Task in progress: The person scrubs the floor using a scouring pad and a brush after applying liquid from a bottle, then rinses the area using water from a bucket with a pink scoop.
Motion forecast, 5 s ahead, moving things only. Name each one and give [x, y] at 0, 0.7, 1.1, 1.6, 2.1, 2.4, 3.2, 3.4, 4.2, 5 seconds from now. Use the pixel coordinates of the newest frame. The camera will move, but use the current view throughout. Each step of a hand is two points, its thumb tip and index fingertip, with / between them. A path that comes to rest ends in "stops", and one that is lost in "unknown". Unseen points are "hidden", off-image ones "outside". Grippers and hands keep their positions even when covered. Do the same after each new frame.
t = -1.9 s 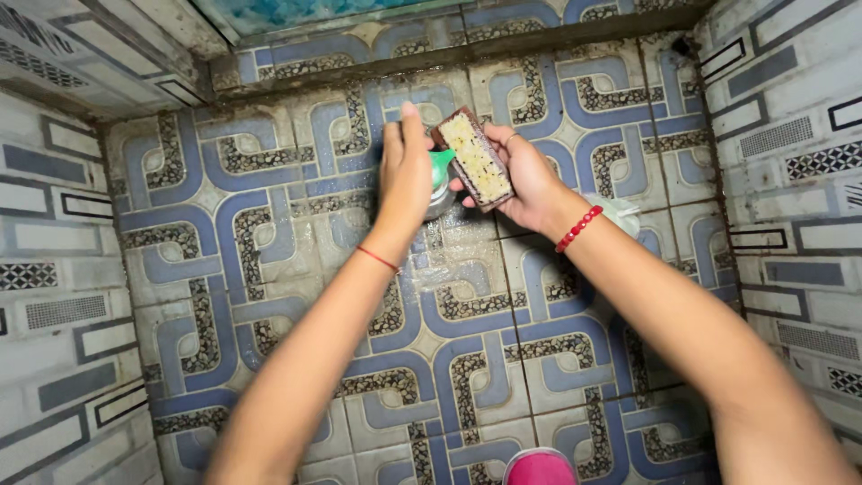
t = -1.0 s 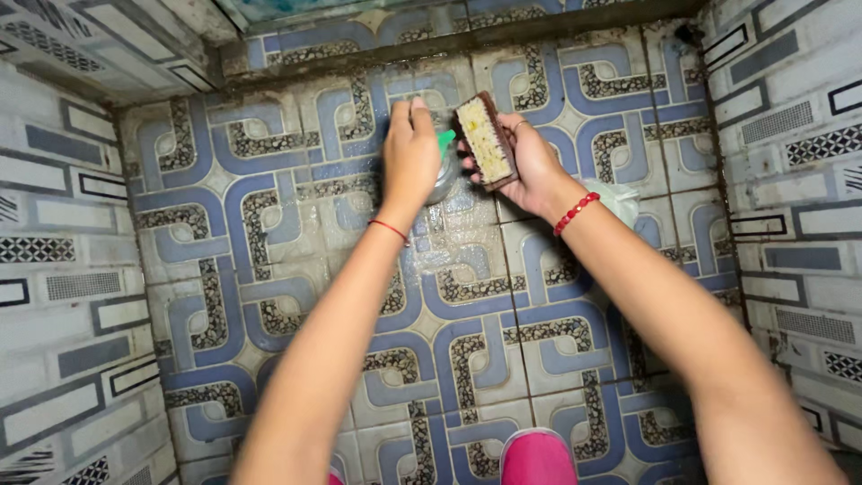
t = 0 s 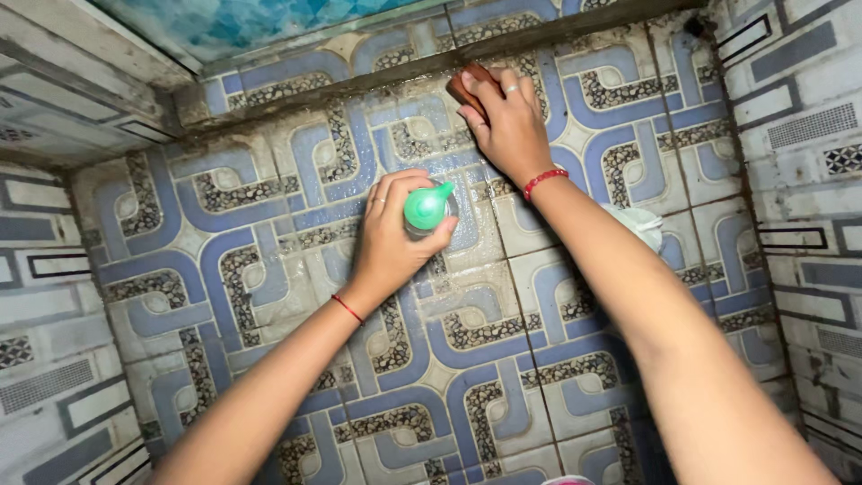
wooden scrub brush: [474, 92] [486, 158] [504, 159] stops
left hand: [451, 221]/[426, 187] [453, 238]/[414, 171] [499, 231]/[506, 205] [571, 236]/[573, 224] [552, 255]/[554, 239] [621, 290]/[622, 251] outside outside outside outside
right hand: [463, 111]/[467, 79] [479, 180]/[484, 133] [518, 191]/[531, 146] [572, 219]/[589, 179] [559, 250]/[609, 196] [621, 294]/[680, 247] outside outside outside outside

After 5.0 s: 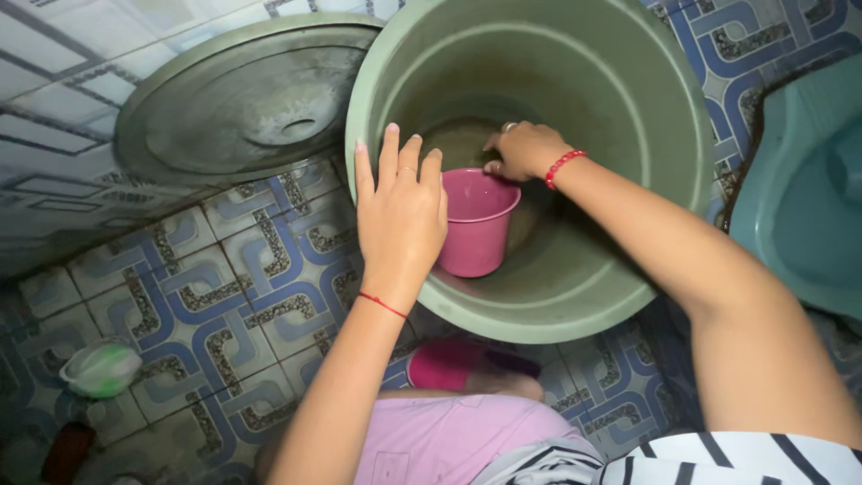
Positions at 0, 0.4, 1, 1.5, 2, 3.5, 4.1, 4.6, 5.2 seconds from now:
pink water scoop: [474, 220] [477, 219] [483, 176] [473, 162] [454, 167] [367, 47] [115, 193] [11, 328] outside
left hand: [436, 184]/[430, 153] [434, 179]/[426, 154] [434, 183]/[424, 160] [432, 179]/[423, 163] [436, 184]/[423, 166] [276, 95]/[260, 121] [82, 245]/[76, 270] outside outside
right hand: [488, 171]/[489, 147] [488, 183]/[491, 169] [502, 185]/[530, 159] [482, 191]/[501, 173] [485, 172]/[503, 193] [481, 35]/[518, 91] [212, 143]/[268, 175] [107, 255]/[154, 273] [60, 364]/[98, 368]

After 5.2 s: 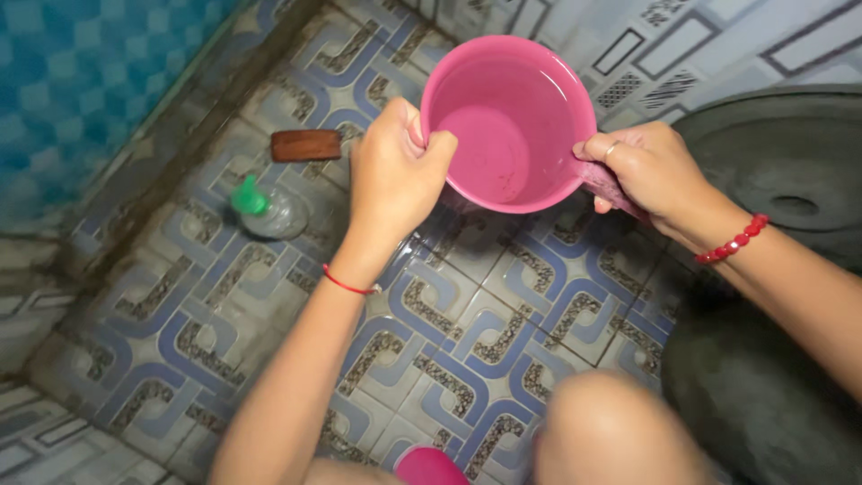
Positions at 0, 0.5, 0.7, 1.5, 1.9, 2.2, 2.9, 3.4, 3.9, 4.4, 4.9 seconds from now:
white and green mesh scouring pad: [411, 138] [411, 138] [411, 138] [411, 138] [411, 138] [411, 138] [411, 138] [403, 137] [395, 111] [441, 97] [516, 127]
pink water scoop: [508, 124] [385, 155] [375, 164] [492, 158] [514, 135] stops
left hand: [446, 130]/[415, 147] [322, 170]/[300, 192] [311, 175]/[295, 199] [452, 177]/[445, 197] [479, 151]/[471, 168] [486, 143]/[480, 154] [478, 169]/[470, 174] [422, 218]/[411, 222] [369, 235]/[360, 243] [324, 262]/[309, 275] [290, 234]/[250, 232]
right hand: [581, 144]/[581, 175] [464, 162]/[472, 189] [450, 166]/[461, 193] [546, 124]/[557, 164] [568, 89]/[572, 140] [573, 87]/[575, 133] [516, 78]/[508, 86] [409, 168]/[387, 119] [386, 111]/[377, 96] [443, 87]/[425, 68] [516, 152]/[500, 111]

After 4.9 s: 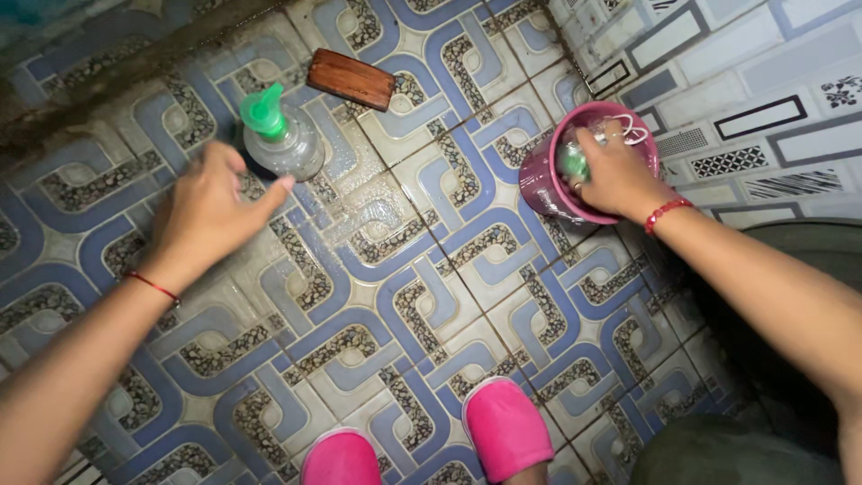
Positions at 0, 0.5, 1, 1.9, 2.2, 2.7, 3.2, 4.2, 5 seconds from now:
clear bottle with green pump: [280, 137] [286, 137] [261, 149] [237, 197] [235, 199] [239, 195] [236, 200] [217, 190] [202, 175]
white and green mesh scouring pad: [586, 159] [607, 142] [421, 143] [268, 156] [266, 158] [266, 159] [269, 156] [323, 179] [254, 63]
left hand: [291, 185]/[241, 163] [298, 131]/[269, 107] [262, 146]/[241, 113] [157, 96]/[208, 123] [159, 101]/[203, 126] [174, 108]/[184, 115] [164, 107]/[190, 119] [170, 156]/[186, 153] [216, 164]/[195, 149]
right hand: [575, 187]/[576, 135] [606, 150]/[602, 116] [423, 144]/[410, 101] [269, 104]/[246, 131] [268, 109]/[246, 135] [267, 113]/[244, 132] [283, 115]/[253, 134] [308, 187]/[315, 155] [234, 66]/[239, 38]

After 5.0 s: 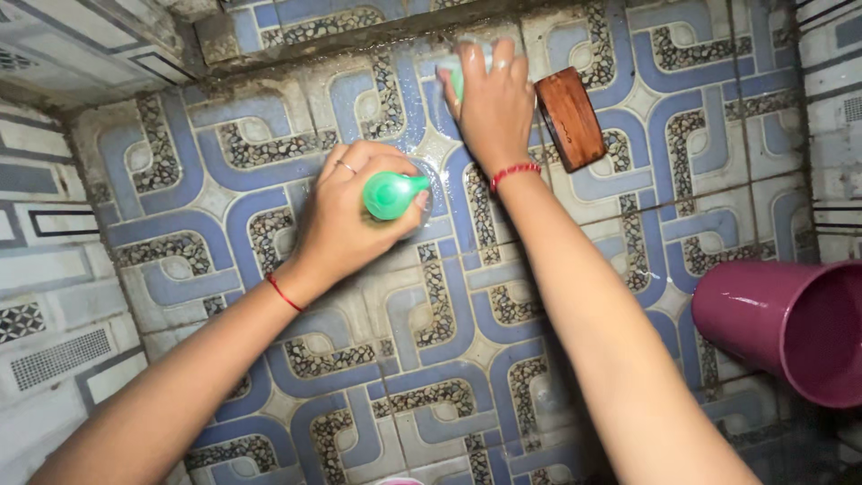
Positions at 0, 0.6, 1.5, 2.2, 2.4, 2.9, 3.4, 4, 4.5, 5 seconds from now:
clear bottle with green pump: [396, 201] [369, 190] [340, 186] [344, 184] [343, 184] [318, 190] [310, 189] [314, 186] [322, 191] [311, 208]
white and green mesh scouring pad: [467, 77] [482, 122] [442, 129] [422, 125] [424, 172] [422, 248] [376, 79] [394, 152] [429, 289] [388, 176]
left hand: [421, 200]/[409, 178] [391, 183]/[376, 165] [364, 182]/[346, 161] [365, 181]/[346, 160] [363, 180]/[346, 160] [337, 185]/[316, 164] [336, 188]/[315, 167] [331, 179]/[312, 167] [343, 165]/[307, 159] [330, 199]/[306, 186]
right hand: [446, 73]/[466, 47] [464, 126]/[478, 105] [420, 136]/[443, 104] [407, 125]/[425, 104] [411, 177]/[427, 155] [404, 242]/[423, 229] [361, 75]/[384, 56] [381, 156]/[400, 137] [412, 290]/[431, 277] [370, 174]/[394, 163]

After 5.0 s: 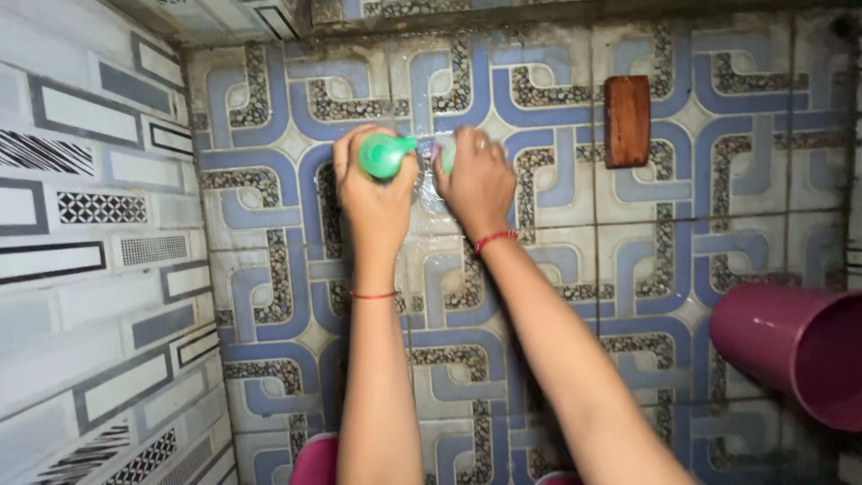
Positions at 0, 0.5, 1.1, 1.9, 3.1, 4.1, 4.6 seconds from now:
clear bottle with green pump: [388, 160] [383, 164] [385, 164] [424, 153] [443, 140] [502, 158] [504, 161]
white and green mesh scouring pad: [451, 151] [463, 39] [468, 137] [478, 190] [551, 121] [574, 127] [590, 104]
left hand: [406, 156]/[388, 140] [405, 158]/[386, 141] [406, 159]/[387, 142] [443, 150]/[427, 130] [464, 141]/[449, 119] [519, 163]/[509, 137] [526, 163]/[512, 138]
right hand: [436, 147]/[459, 140] [455, 38]/[480, 17] [455, 138]/[477, 119] [468, 188]/[490, 174] [540, 120]/[569, 111] [562, 121]/[594, 113] [589, 80]/[616, 76]

